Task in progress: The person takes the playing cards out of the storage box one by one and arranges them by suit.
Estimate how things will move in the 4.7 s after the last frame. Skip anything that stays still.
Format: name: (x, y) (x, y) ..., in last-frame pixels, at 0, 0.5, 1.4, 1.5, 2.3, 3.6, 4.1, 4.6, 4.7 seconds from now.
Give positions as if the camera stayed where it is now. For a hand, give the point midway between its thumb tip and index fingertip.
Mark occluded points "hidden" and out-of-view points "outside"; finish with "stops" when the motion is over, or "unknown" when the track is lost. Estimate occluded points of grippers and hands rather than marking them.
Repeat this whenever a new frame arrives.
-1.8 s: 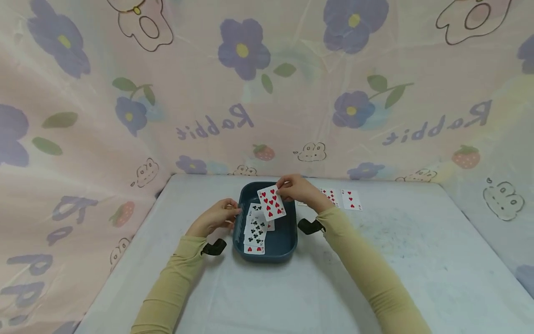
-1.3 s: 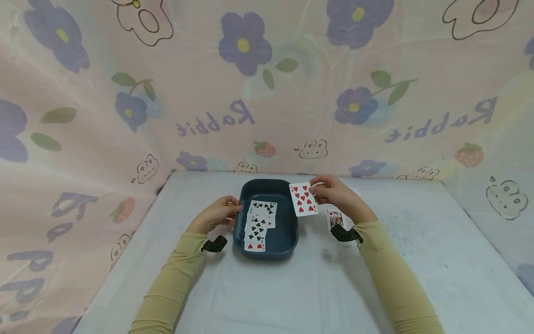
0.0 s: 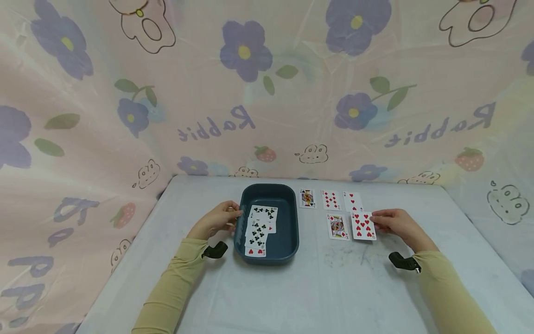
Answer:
right hand: (375, 218) (375, 221) (373, 222) (373, 222) (372, 215) (310, 185) (269, 195) (262, 208) (262, 210)

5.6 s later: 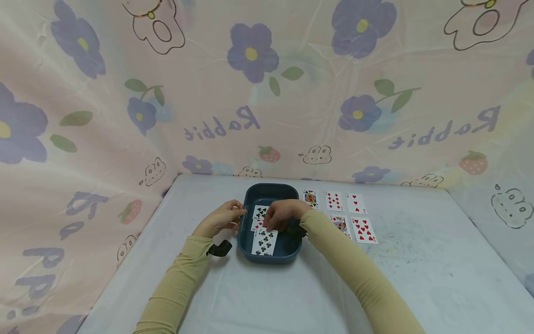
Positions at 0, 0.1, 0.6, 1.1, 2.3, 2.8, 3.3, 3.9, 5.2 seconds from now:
eight of clubs card: (264, 242) (265, 242) (263, 219) (276, 202) (362, 190) (385, 192) (382, 204) stops
right hand: (268, 230) (269, 231) (274, 211) (288, 195) (375, 201) (397, 204) (398, 211) (396, 213) (401, 206)

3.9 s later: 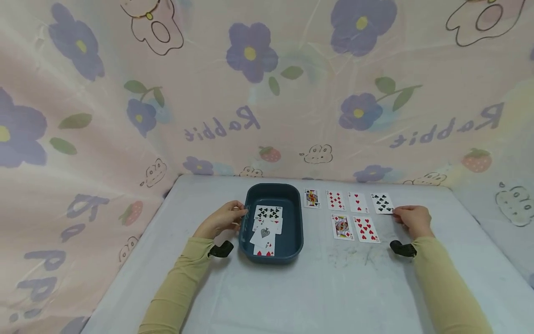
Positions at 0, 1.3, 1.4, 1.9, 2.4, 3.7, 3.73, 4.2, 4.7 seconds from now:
ten of clubs card: (269, 212) (269, 212) (269, 212) (269, 212) (269, 212) (263, 214) (263, 214) (262, 218) (262, 224)
right hand: (399, 212) (403, 205) (394, 197) (328, 176) (284, 185) (280, 196) (280, 196) (275, 202) (270, 217)

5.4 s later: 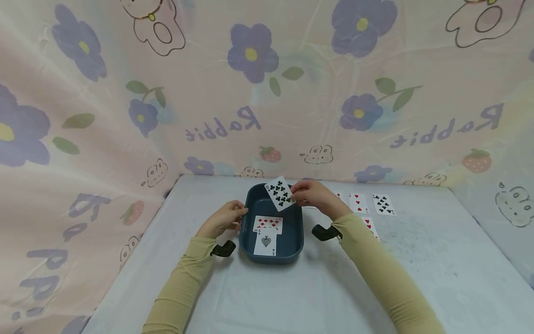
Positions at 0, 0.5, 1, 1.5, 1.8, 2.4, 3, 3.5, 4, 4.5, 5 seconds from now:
ten of clubs card: (280, 193) (329, 194) (374, 216) (393, 227) (393, 229) stops
right hand: (293, 196) (343, 200) (388, 222) (410, 234) (410, 236) (411, 238) (412, 238) (375, 205) (291, 190) (265, 204) (266, 210)

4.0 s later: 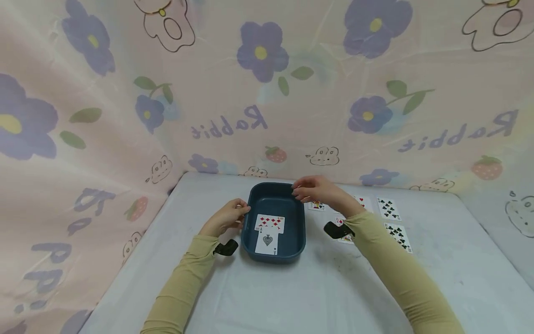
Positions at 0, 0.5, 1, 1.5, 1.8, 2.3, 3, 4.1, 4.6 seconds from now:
ace of spades card: (268, 240) (268, 240) (268, 240) (265, 243) (265, 243) (269, 236) (283, 215) (334, 211) (331, 215)
right hand: (297, 191) (269, 204) (270, 210) (267, 218) (267, 224) (275, 225) (292, 204) (350, 218) (344, 229)

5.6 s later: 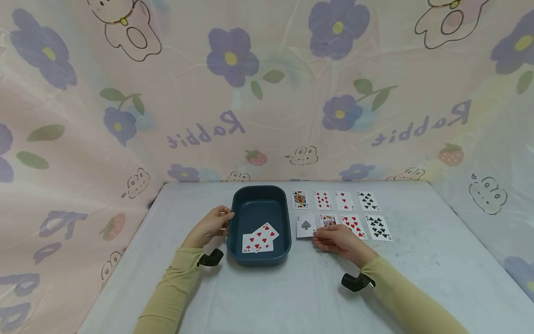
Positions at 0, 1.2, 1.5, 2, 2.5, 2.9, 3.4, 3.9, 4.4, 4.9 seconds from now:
six of hearts card: (264, 236) (264, 236) (264, 236) (264, 236) (264, 236) (262, 238) (253, 249) (253, 246) (252, 228) (276, 207)
right hand: (319, 235) (322, 231) (312, 214) (268, 208) (262, 214) (261, 215) (255, 224) (255, 234) (264, 222) (290, 212)

